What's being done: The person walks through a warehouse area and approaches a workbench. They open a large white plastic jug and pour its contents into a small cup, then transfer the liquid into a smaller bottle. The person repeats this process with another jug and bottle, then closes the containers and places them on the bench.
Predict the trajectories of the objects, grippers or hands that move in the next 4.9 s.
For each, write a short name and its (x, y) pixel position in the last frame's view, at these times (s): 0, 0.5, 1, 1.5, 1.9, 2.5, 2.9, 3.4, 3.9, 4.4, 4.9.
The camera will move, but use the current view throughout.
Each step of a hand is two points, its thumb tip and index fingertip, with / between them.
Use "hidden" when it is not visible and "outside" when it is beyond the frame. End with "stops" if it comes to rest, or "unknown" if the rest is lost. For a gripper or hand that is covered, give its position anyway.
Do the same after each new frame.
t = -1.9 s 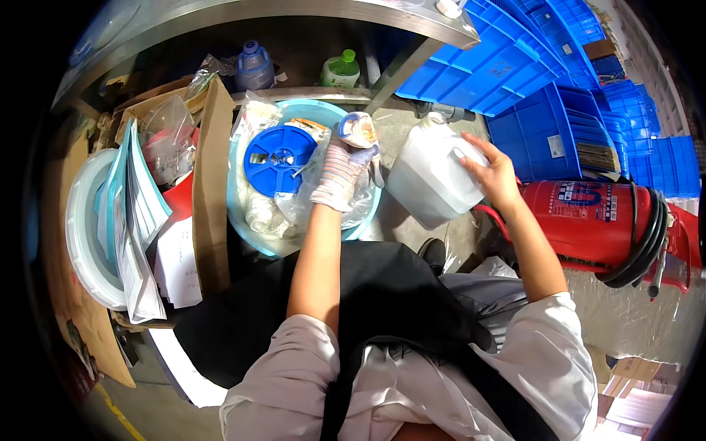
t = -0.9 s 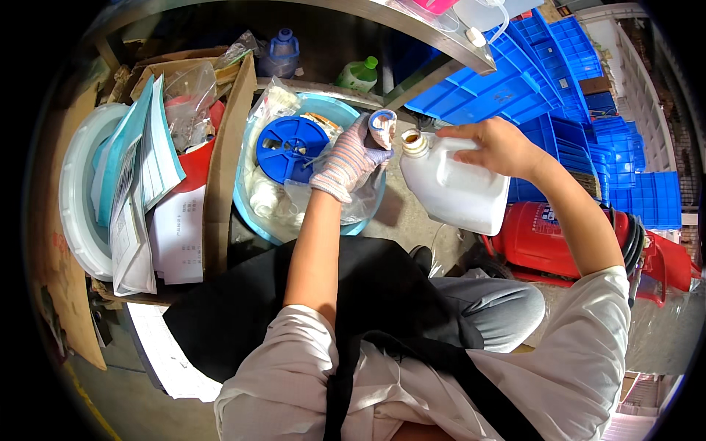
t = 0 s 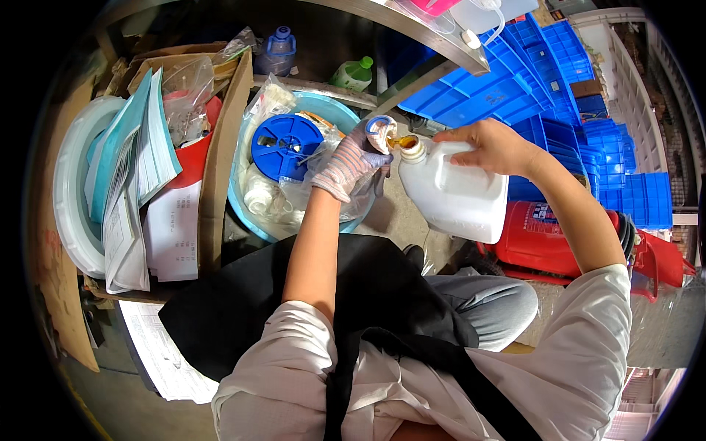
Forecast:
large white plastic jug: (457, 190) (446, 189) (439, 189) (428, 181) (418, 179) (416, 185) (416, 186) (414, 184) (438, 190) (451, 201) (466, 207)
small clear measuring cup: (389, 137) (387, 132) (385, 129) (354, 113) (301, 96) (295, 64) (337, 39) (348, 59) (382, 137) (393, 146) (404, 156)
loose striped work glove: (378, 132) (376, 126) (374, 123) (347, 117) (313, 110) (314, 90) (337, 53) (343, 66) (371, 134) (382, 141) (392, 150)
left hand: (394, 161)/(387, 127) (392, 154)/(384, 119) (391, 150)/(383, 113) (361, 140)/(348, 98) (313, 124)/(294, 75) (295, 84)/(289, 40) (355, 76)/(333, 23) (362, 90)/(339, 40) (391, 160)/(375, 116) (400, 169)/(388, 128) (409, 180)/(401, 138)
right hand: (454, 162)/(437, 140) (458, 164)/(441, 139) (456, 167)/(443, 140) (450, 170)/(453, 157) (440, 174)/(442, 176) (431, 192)/(431, 190) (431, 192)/(432, 191) (431, 183)/(432, 183) (461, 178)/(460, 159) (462, 182)/(453, 157) (468, 184)/(458, 163)

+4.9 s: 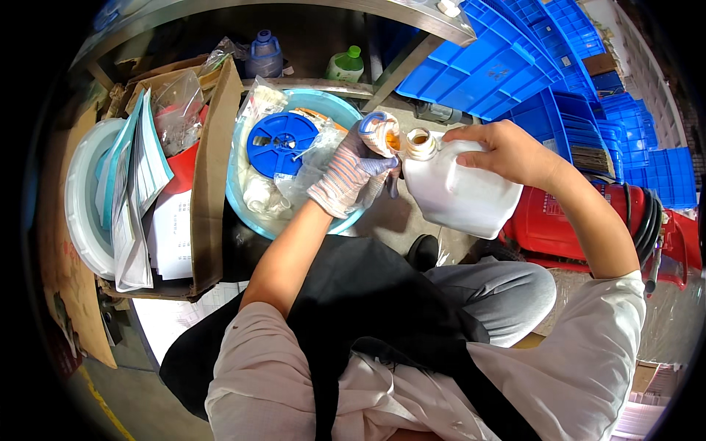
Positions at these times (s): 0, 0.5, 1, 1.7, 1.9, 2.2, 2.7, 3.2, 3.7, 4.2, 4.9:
large white plastic jug: (462, 187) (474, 192) (478, 196) (478, 197) (478, 197) (470, 196) (452, 197) (439, 183) (428, 176) stops
small clear measuring cup: (392, 139) (402, 146) (406, 149) (406, 150) (407, 151) (404, 148) (401, 146) (368, 116) (334, 77) (335, 62) (340, 71)
loose striped work glove: (377, 133) (388, 139) (392, 142) (392, 144) (393, 145) (389, 142) (389, 140) (357, 113) (326, 79) (326, 64) (330, 73)
white jug screw cap: (449, 7) (449, 7) (449, 7) (449, 7) (449, 7) (449, 7) (449, 7) (449, 7) (449, 7) (449, 7) (483, 78)
left hand: (397, 163)/(387, 121) (402, 170)/(397, 127) (405, 169)/(402, 132) (404, 172)/(402, 136) (405, 172)/(401, 134) (403, 171)/(397, 126) (402, 172)/(396, 127) (376, 137)/(360, 98) (351, 94)/(325, 66) (351, 85)/(326, 55) (351, 94)/(331, 64)
right hand: (460, 161)/(449, 139) (468, 166)/(455, 146) (469, 168)/(458, 150) (468, 169)/(456, 150) (468, 169)/(457, 150) (471, 171)/(456, 151) (464, 179)/(452, 160) (461, 164)/(459, 151) (454, 173)/(453, 177) (458, 31)/(488, 22) (474, 79)/(500, 59)

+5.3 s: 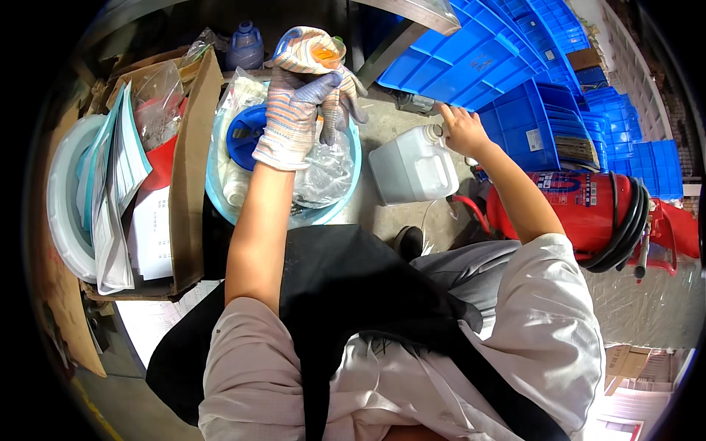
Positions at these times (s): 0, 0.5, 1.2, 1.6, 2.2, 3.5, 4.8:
small clear measuring cup: (327, 53) (326, 48) (331, 48) (332, 47) (317, 68) (327, 50) (440, 9)
loose striped work glove: (316, 57) (312, 53) (316, 55) (317, 55) (313, 69) (306, 51) (362, 107)
white jug screw cap: (446, 128) (434, 128) (437, 128) (437, 128) (430, 128) hidden hidden
left hand: (340, 76)/(314, 46) (338, 75)/(314, 43) (339, 75)/(313, 42) (341, 76)/(316, 42) (333, 86)/(314, 57) (348, 64)/(298, 34) (380, 121)/(356, 101)
right hand: (450, 130)/(437, 109) (443, 132)/(430, 122) (437, 136)/(434, 120) (437, 135)/(433, 119) (412, 126)/(411, 92) (347, 50)/outside (428, 103)/(434, 64)

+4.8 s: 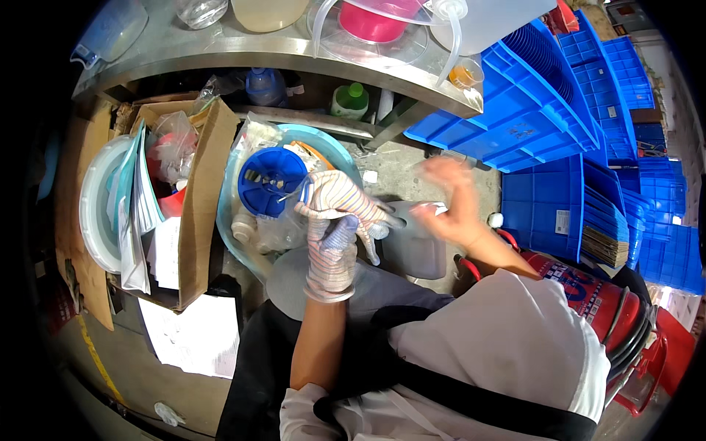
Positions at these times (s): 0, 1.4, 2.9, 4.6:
loose striped work glove: (342, 201) (440, 229) (440, 212) (431, 203)
left hand: (355, 222)/(340, 190) (273, 320)/(264, 296) (277, 325)/(268, 303) (281, 332)/(271, 310)
right hand: (410, 211)/(424, 169) (432, 207)/(451, 209) (441, 221)/(432, 199) (447, 220)/(436, 205)

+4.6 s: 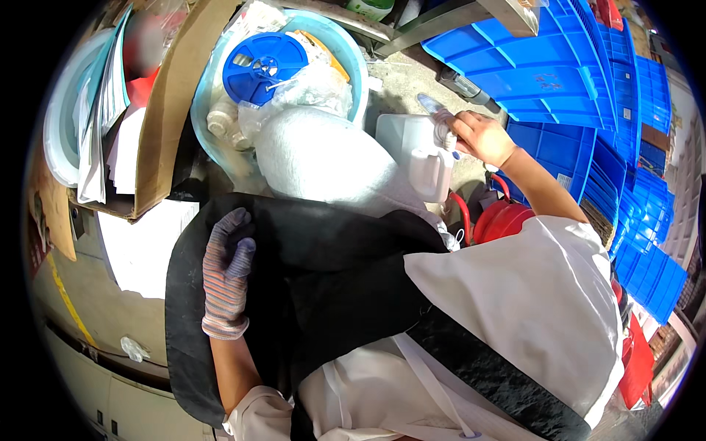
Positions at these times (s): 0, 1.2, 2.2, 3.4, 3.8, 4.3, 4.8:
large white plastic jug: (417, 154) (417, 154) (416, 151) (423, 83) (438, 79) stops
loose striped work glove: (442, 121) (442, 125) (442, 156) (470, 92) (242, 10) hidden hidden
white jug screw cap: hidden hidden (453, 130) (463, 54) stops
left hand: (250, 243)/(241, 214) (249, 242)/(240, 212) (249, 244)/(240, 213) (257, 251)/(245, 219) (266, 238)/(252, 204) (289, 261)/(274, 221) (286, 241)/(280, 199)
right hand: (456, 144)/(448, 124) (441, 133)/(449, 125) (435, 158)/(448, 160) (463, 80)/(474, 87) outside (143, 21)/outside (521, 34)/(534, 33)

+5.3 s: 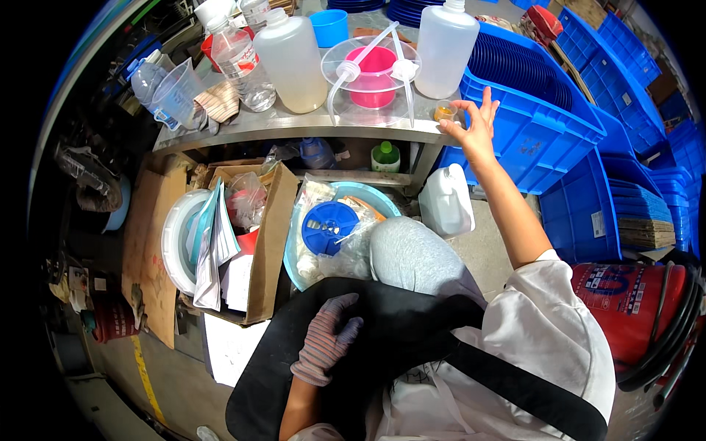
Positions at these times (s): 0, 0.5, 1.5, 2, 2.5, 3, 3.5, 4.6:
small clear measuring cup: (445, 114) (498, 32) outside outside outside outside outside outside
left hand: (359, 323)/(354, 298) (355, 315)/(350, 293) (347, 313)/(341, 293) (350, 314)/(343, 297) (351, 315)/(345, 295) (355, 315)/(348, 295) (357, 317)/(351, 296) (357, 337)/(342, 317)
right hand: (438, 123)/(451, 107) (488, 44)/(503, 33) (477, 6)/outside (477, 5)/outside (479, 3)/outside outside outside outside

